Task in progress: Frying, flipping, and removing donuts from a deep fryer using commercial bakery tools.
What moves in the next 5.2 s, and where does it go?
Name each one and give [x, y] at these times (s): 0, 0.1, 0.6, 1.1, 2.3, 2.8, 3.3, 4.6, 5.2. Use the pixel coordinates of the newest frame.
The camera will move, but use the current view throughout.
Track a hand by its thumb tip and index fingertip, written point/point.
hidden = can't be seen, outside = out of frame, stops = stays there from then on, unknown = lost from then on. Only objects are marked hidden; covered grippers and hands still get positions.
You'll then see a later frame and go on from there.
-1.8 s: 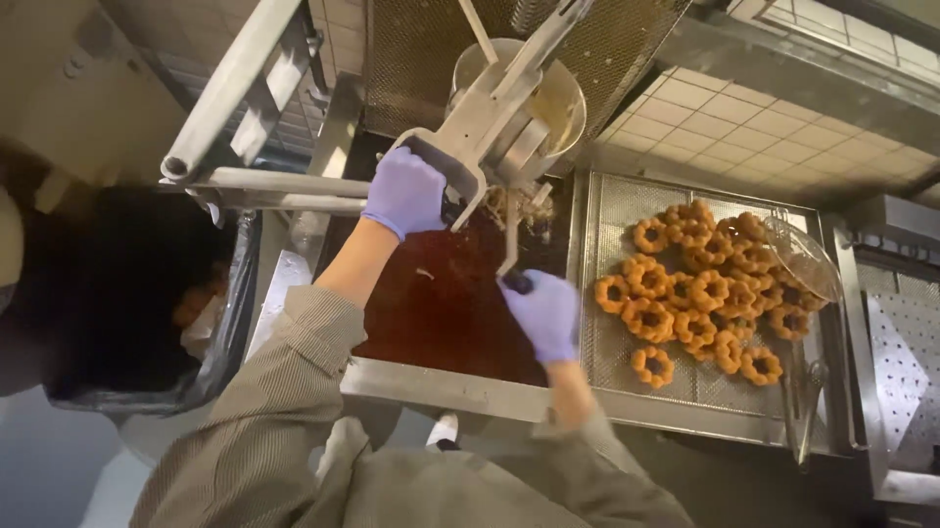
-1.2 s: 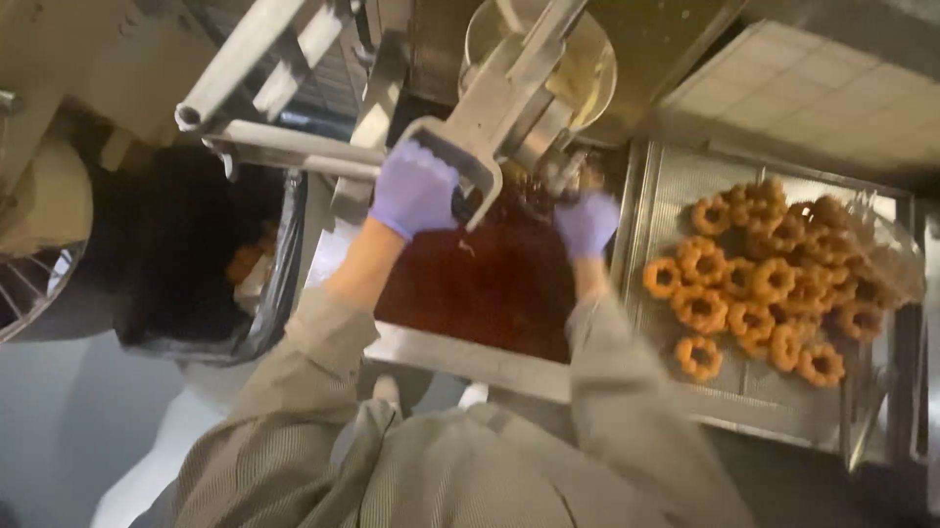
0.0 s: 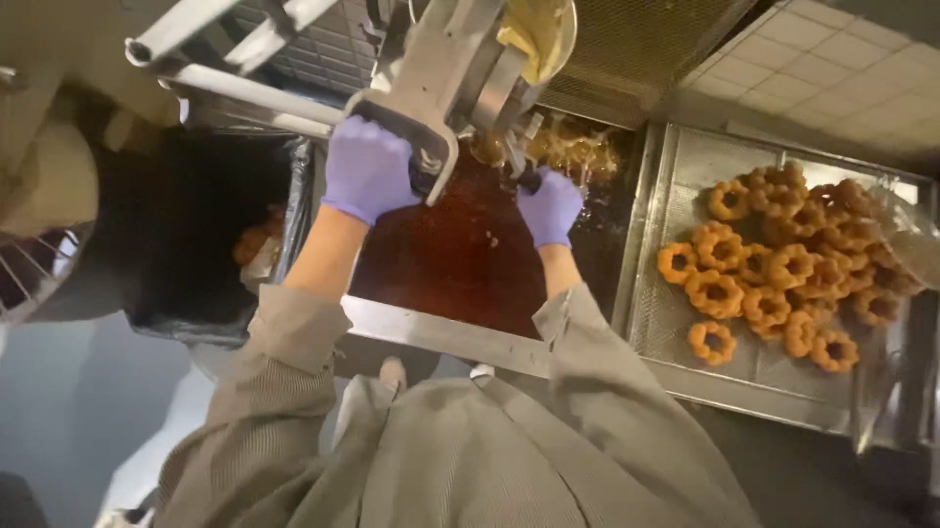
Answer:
metal hand-crank donut batter dispenser: [470, 66] [472, 66] [448, 92] [434, 73] [414, 96] [456, 139] [475, 113] [548, 141] [556, 143]
left hand: [424, 186]/[399, 163] [422, 182]/[397, 161] [386, 221]/[372, 207] [394, 174]/[364, 162] [380, 210]/[354, 199] [364, 226]/[341, 219] [410, 210]/[386, 194] [447, 215]/[437, 201] [465, 224]/[451, 198]
right hand: [520, 181]/[534, 185] [504, 205]/[521, 200] [623, 23]/[636, 42] [494, 177]/[516, 159] [461, 253]/[473, 249] [612, 146]/[612, 160] [490, 258]/[503, 257] [650, 210]/[668, 219] [553, 264]/[562, 265]

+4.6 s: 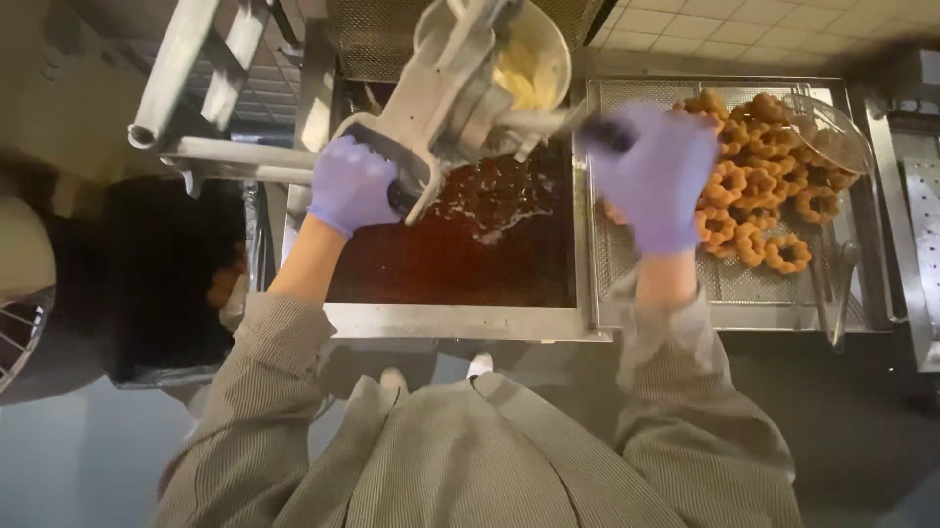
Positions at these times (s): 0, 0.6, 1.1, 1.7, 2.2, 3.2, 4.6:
metal hand-crank donut batter dispenser: [470, 95] [484, 98] [509, 101] [510, 77] [543, 92] [538, 101] [571, 150]
left hand: [396, 195]/[381, 184] [416, 200]/[395, 178] [410, 186]/[400, 175] [435, 171]/[420, 157] [447, 169]/[436, 160] [441, 173]/[428, 158] [454, 212]/[445, 192]
right hand: [583, 136]/[603, 141] [515, 220]/[524, 218] [672, 89]/[683, 92] [524, 218]/[538, 213] [722, 84]/[729, 83] [510, 256]/[530, 251] [731, 184]/[740, 181]

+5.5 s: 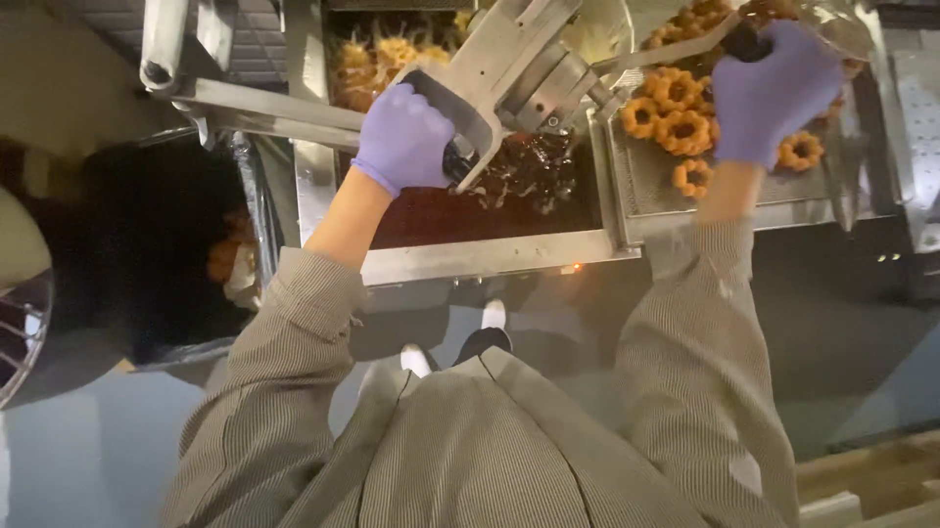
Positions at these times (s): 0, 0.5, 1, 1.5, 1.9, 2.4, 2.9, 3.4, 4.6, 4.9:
metal hand-crank donut batter dispenser: [536, 66] [496, 73] [491, 93] [454, 99] [436, 116] [389, 121] [376, 121] [365, 110] [359, 118] [386, 131]
left hand: [440, 154]/[431, 142] [407, 161]/[397, 142] [395, 206]/[381, 182] [362, 198]/[343, 177] [350, 230]/[337, 212] [314, 226]/[295, 217] [325, 259]/[304, 254] [326, 239]/[304, 235] [331, 254]/[305, 250] [334, 262]/[313, 252]
right hand: [742, 52]/[745, 49] [504, 202]/[516, 205] [698, 70]/[686, 72] [464, 234]/[476, 236] [622, 59]/[626, 57] [443, 233]/[453, 229] [552, 28]/[551, 23] [445, 205]/[457, 193] [436, 267]/[441, 256] [541, 103]/[565, 96]

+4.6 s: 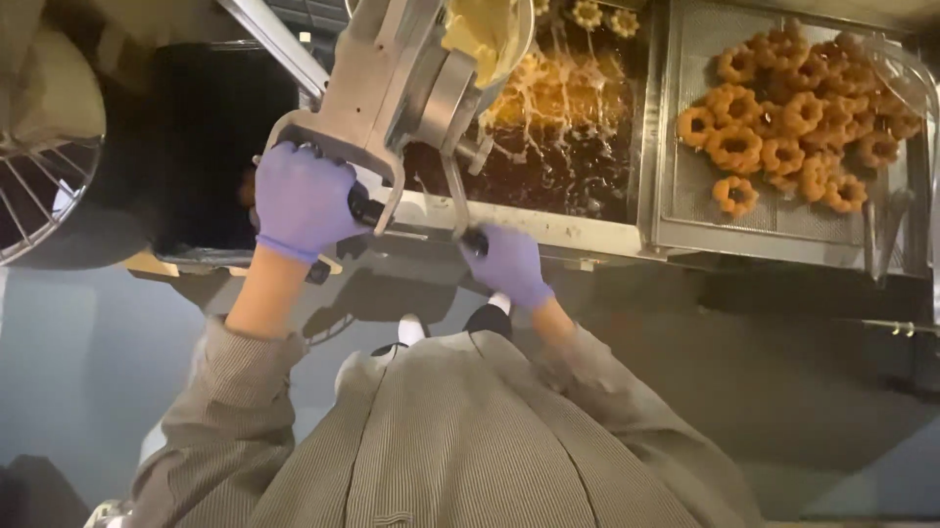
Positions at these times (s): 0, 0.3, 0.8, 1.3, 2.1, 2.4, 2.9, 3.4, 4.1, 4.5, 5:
metal hand-crank donut batter dispenser: [429, 76] [451, 94] [467, 114] [476, 113] [502, 120] [541, 147] [544, 171] [590, 160] [603, 149] [636, 155] [644, 165]
left hand: [364, 203]/[341, 192] [365, 212]/[348, 196] [374, 222]/[356, 208] [403, 222]/[378, 203] [426, 230]/[394, 200] [438, 232]/[423, 211] [441, 278]/[420, 246] [466, 211]/[454, 201] [467, 209]/[460, 187] [503, 176]/[499, 153] [498, 183]/[495, 156]
right hand: [462, 245]/[469, 237] [617, 107]/[644, 107] [499, 227]/[510, 225] [583, 213]/[612, 227] [504, 262]/[514, 260] [722, 199]/[742, 205] [541, 271]/[554, 287] [689, 277]/[717, 288] [568, 268]/[578, 276] [760, 256]/[792, 251] [590, 275]/[596, 283]

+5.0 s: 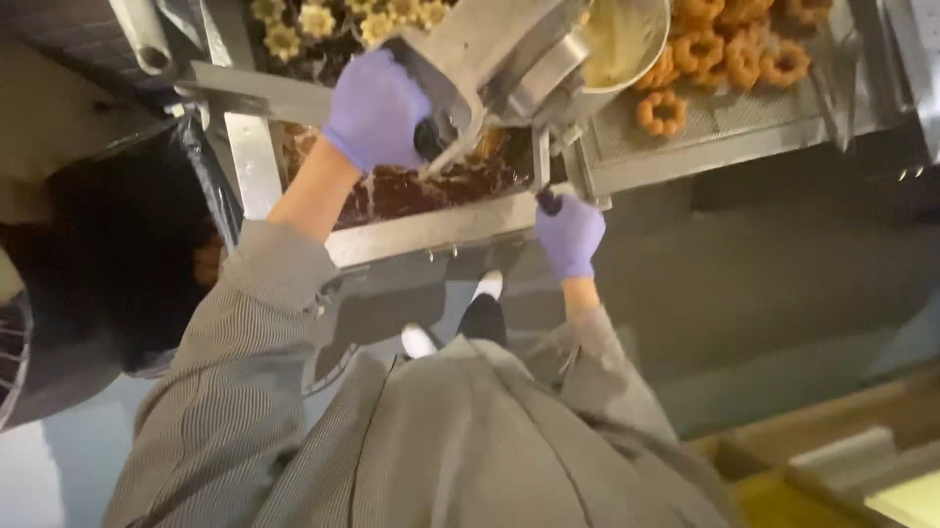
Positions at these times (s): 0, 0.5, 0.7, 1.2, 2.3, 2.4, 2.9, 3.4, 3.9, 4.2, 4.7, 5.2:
metal hand-crank donut batter dispenser: [540, 59] [526, 52] [540, 66] [529, 60] [477, 109] [474, 109] [422, 127] [397, 123] [367, 154] [353, 151] [329, 161] [255, 204]
left hand: [412, 134]/[395, 108] [414, 104]/[395, 86] [386, 109]/[390, 86] [391, 83]/[389, 69] [355, 187]/[342, 158] [353, 195]/[339, 157] [300, 222]/[285, 203] [306, 231]/[283, 209] [261, 266]/[239, 259] [262, 276]/[236, 254] [276, 299]/[245, 286] [210, 330]/[196, 329]
right hand: [543, 190]/[552, 195] [607, 141]/[621, 125] [726, 106]/[738, 102] [497, 214]/[502, 218] [451, 282]/[456, 276] [436, 317]/[456, 315] [568, 179]/[570, 172] [408, 332]/[417, 307] [498, 184]/[516, 197] [421, 265]/[425, 254] [505, 102]/[509, 87] [402, 267]/[407, 261]

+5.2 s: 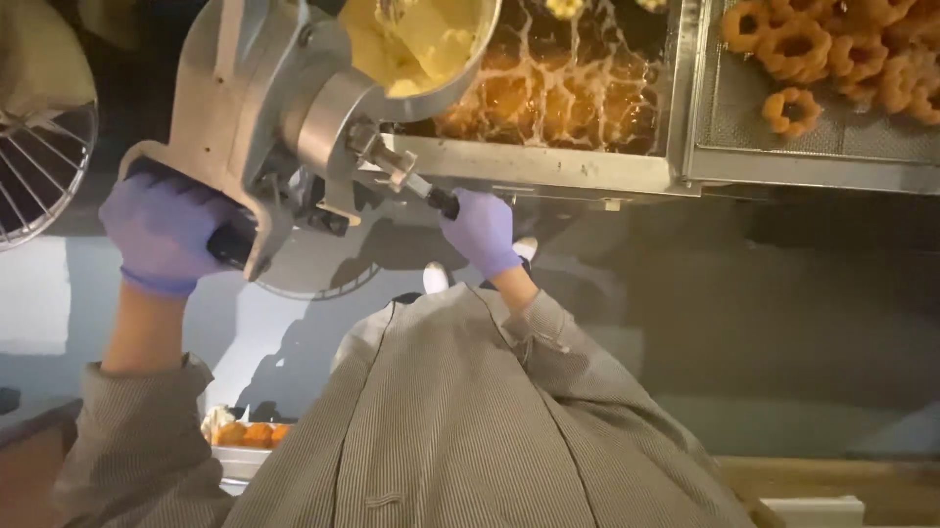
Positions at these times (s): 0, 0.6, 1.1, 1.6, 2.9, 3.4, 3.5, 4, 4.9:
metal hand-crank donut batter dispenser: [323, 95] [321, 73] outside outside outside outside outside outside [399, 23]
left hand: [243, 208]/[230, 202] [250, 204]/[240, 191] [345, 22]/outside [342, 25]/[320, 10] [343, 72]/[323, 50] [353, 74]/[329, 47] [354, 82]/[332, 47] [354, 107]/[327, 84] [373, 173]/[339, 157]
right hand: [445, 212]/[452, 208] [439, 187]/[453, 174] [472, 33]/[491, 27] outside outside [500, 74]/[522, 76] [499, 74]/[521, 73] [463, 155]/[494, 158] [497, 133]/[505, 124]

